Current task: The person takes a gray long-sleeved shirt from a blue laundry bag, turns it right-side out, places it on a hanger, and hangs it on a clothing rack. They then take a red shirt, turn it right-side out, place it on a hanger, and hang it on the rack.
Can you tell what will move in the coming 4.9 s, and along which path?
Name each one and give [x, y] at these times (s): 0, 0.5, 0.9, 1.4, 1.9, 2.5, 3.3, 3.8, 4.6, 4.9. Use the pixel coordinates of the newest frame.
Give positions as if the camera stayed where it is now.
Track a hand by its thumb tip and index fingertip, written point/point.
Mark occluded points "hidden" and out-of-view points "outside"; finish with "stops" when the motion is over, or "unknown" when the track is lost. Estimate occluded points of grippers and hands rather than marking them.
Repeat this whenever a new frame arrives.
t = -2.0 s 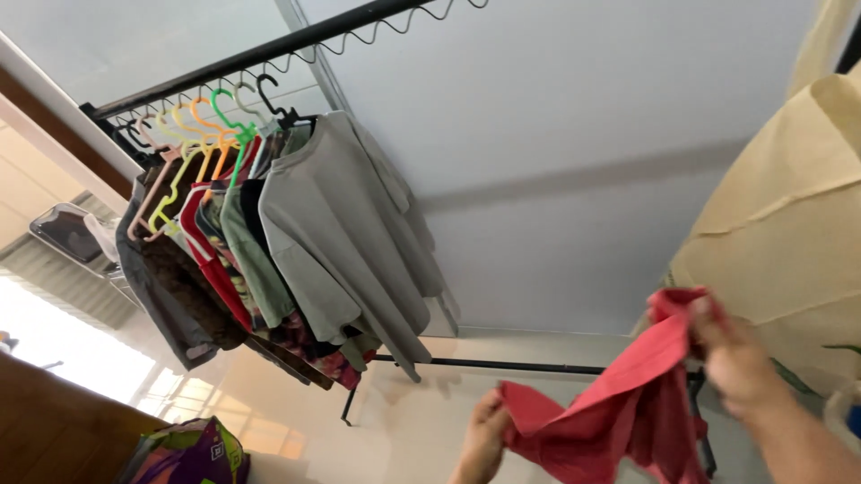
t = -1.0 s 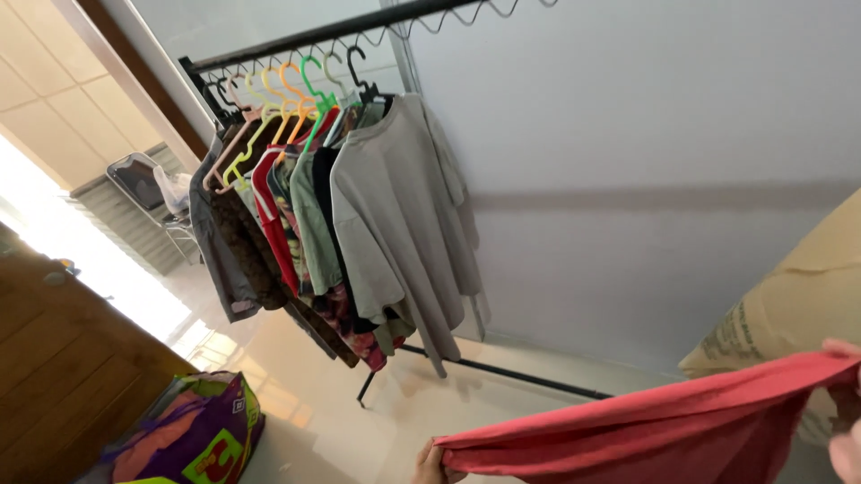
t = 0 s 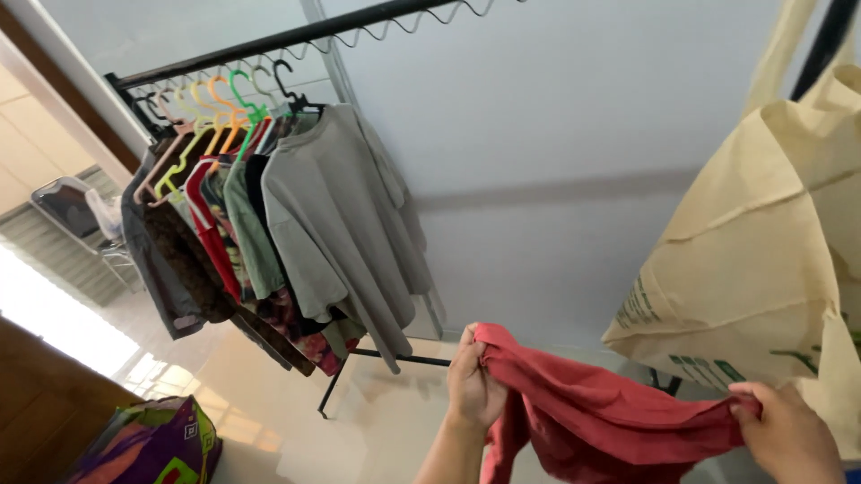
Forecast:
red long-sleeved shirt: [599, 417] [610, 446] [593, 443] [571, 410] [566, 422] [617, 423] [622, 432] [567, 400] [538, 407] [554, 401]
left hand: [489, 345]/[481, 344] [627, 417]/[616, 406] [591, 406]/[586, 416] [484, 364]/[493, 346] [480, 356]/[498, 352] [557, 411]/[554, 372] [600, 433]/[604, 440] [489, 345]/[500, 368] [503, 352]/[517, 376] [486, 342]/[501, 365]
right hand: [739, 399]/[734, 396] [620, 429]/[615, 372] [636, 431]/[614, 392] [663, 385]/[652, 385] [631, 456]/[616, 400] [678, 396]/[642, 381] [634, 402]/[618, 398] [689, 398]/[666, 392] [565, 427]/[554, 402] [600, 385]/[589, 389]

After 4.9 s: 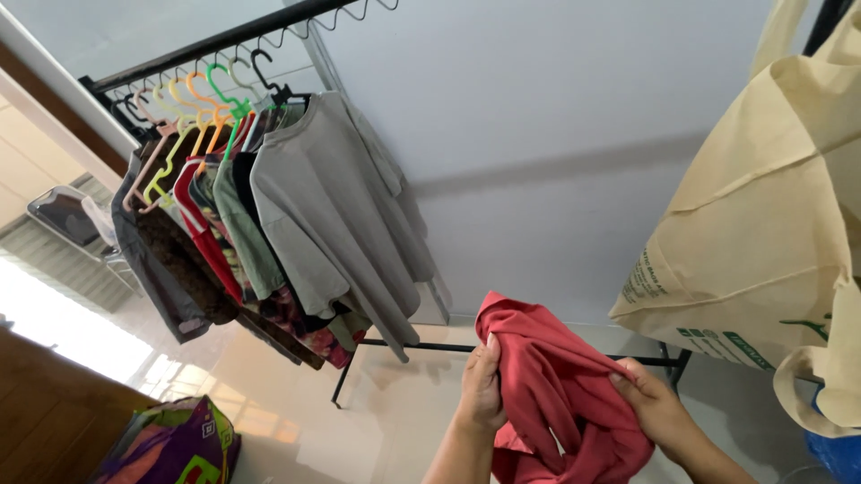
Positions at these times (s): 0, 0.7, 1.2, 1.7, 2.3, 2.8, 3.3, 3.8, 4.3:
red long-sleeved shirt: [565, 393] [566, 397] [617, 423] [620, 417] [600, 425] [616, 432] [559, 416] [556, 416] [605, 453]
left hand: [492, 337]/[509, 360] [521, 339]/[518, 371] [571, 442]/[572, 388] [587, 409]/[582, 380] [514, 368]/[513, 358] [586, 394]/[570, 410] [519, 345]/[517, 365] [536, 353]/[541, 368] [593, 426]/[587, 380]
right hand: [611, 372]/[600, 377] [583, 414]/[599, 429] [656, 372]/[640, 356] [650, 366]/[637, 358] [677, 358]/[661, 351] [637, 372]/[624, 345] [605, 428]/[591, 421] [585, 423]/[585, 395] [622, 377]/[602, 392]

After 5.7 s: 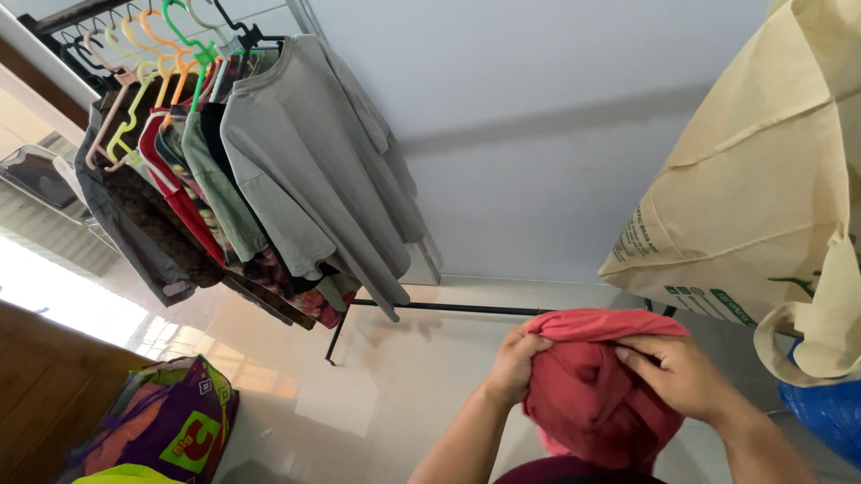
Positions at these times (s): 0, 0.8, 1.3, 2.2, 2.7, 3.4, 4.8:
red long-sleeved shirt: [599, 387] [565, 368] [596, 370] [608, 376] [623, 381] [661, 336] [675, 341]
left hand: [549, 344]/[569, 321] [522, 335]/[532, 304] [486, 307]/[491, 298] [569, 334]/[572, 342] [596, 357]/[591, 291] [668, 343]/[620, 279] [701, 369]/[679, 299]
right hand: [619, 351]/[603, 340] [614, 338]/[608, 343] [664, 316]/[663, 301] [656, 320]/[647, 333] [662, 321]/[657, 326] [689, 286]/[666, 267] [712, 322]/[702, 324]

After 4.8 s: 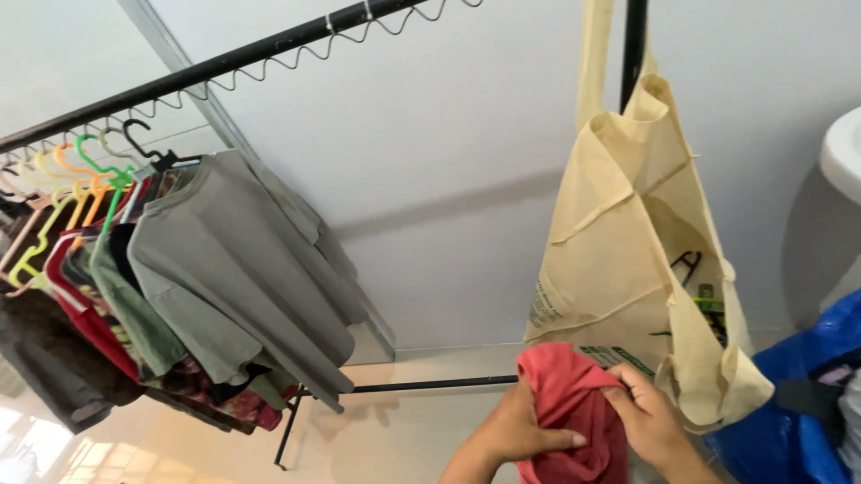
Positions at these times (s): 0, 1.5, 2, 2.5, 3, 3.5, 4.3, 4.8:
red long-sleeved shirt: [572, 410] [495, 444] [509, 431] [503, 430] [503, 428] [499, 432] [503, 431] [520, 423]
left hand: [583, 441]/[565, 370] [489, 423]/[496, 402] [439, 404]/[458, 393] [440, 406]/[462, 387] [439, 407]/[451, 381] [444, 412]/[457, 386] [445, 420]/[458, 392] [425, 412]/[429, 405]
right hand: [605, 384]/[599, 387] [529, 443]/[525, 432] [611, 385]/[607, 376] [545, 423]/[553, 362] [584, 396]/[575, 377] [544, 438]/[538, 371] [552, 422]/[571, 355] [630, 378]/[636, 356]

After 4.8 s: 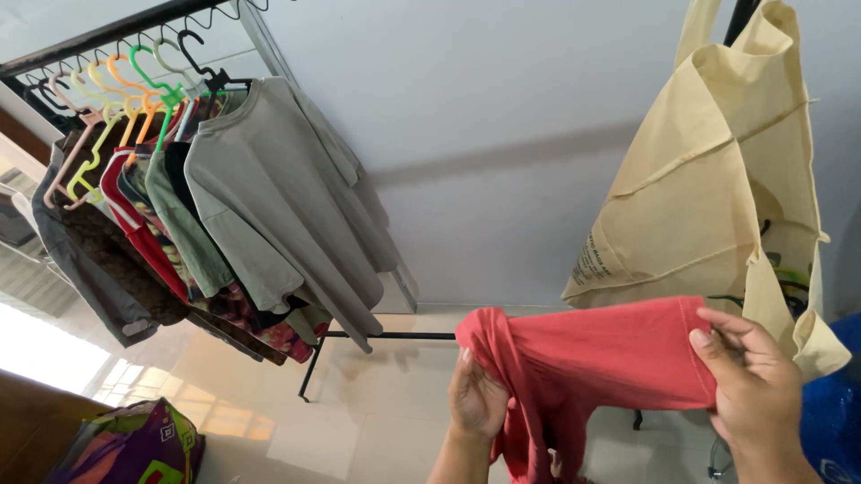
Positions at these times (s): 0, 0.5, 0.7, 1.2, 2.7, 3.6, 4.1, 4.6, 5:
red long-sleeved shirt: [572, 370] [583, 377] [585, 380] [547, 413] [571, 405] [574, 411] [602, 419] [561, 413] [547, 406]
left hand: [471, 353]/[477, 346] [431, 345]/[460, 327] [432, 347]/[466, 323] [581, 419]/[549, 416] [548, 373]/[548, 379] [535, 394]/[551, 338] [579, 413]/[578, 416] [534, 356]/[553, 346] [524, 362]/[532, 341]
right hand: [696, 334]/[705, 313] [811, 317]/[827, 306] [814, 323]/[827, 313] [602, 393]/[607, 338] [611, 351]/[617, 321] [609, 356]/[601, 366] [630, 348]/[619, 350] [594, 383]/[595, 382] [562, 404]/[560, 405]

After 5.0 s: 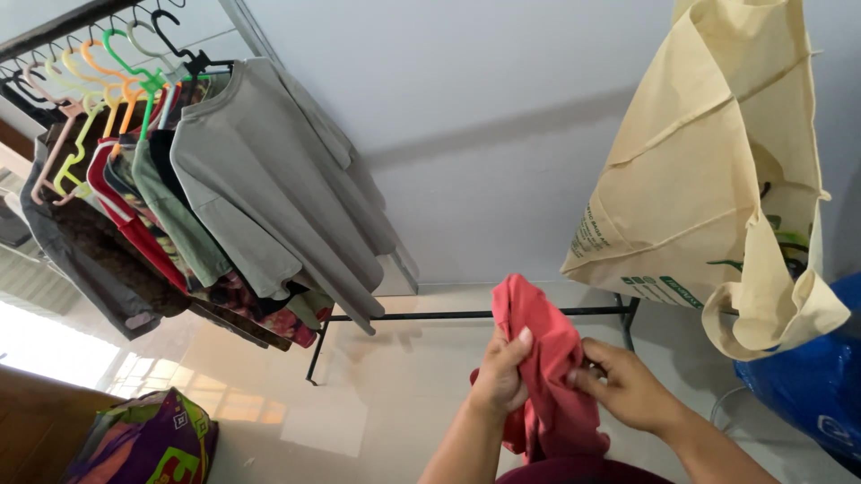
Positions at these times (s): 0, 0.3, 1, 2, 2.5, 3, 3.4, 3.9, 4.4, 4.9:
red long-sleeved shirt: [552, 374] [558, 369] [606, 396] [563, 367] [564, 357] [586, 362] [561, 363] [528, 341] [585, 358] [635, 411]
left hand: [528, 332]/[535, 311] [582, 388]/[537, 340] [594, 405]/[596, 382] [526, 347]/[562, 331] [446, 320]/[480, 306] [443, 330]/[448, 344] [510, 319]/[526, 320] [547, 334]/[540, 344] [498, 354]/[512, 360] [597, 393]/[593, 346]
right hand: [567, 372]/[565, 372] [600, 341]/[588, 335] [622, 313]/[620, 322] [608, 334]/[594, 308] [678, 308]/[682, 280] [842, 270]/[826, 252] [695, 309]/[701, 292] [549, 389]/[538, 354] [631, 303]/[650, 317] [602, 320]/[598, 320]

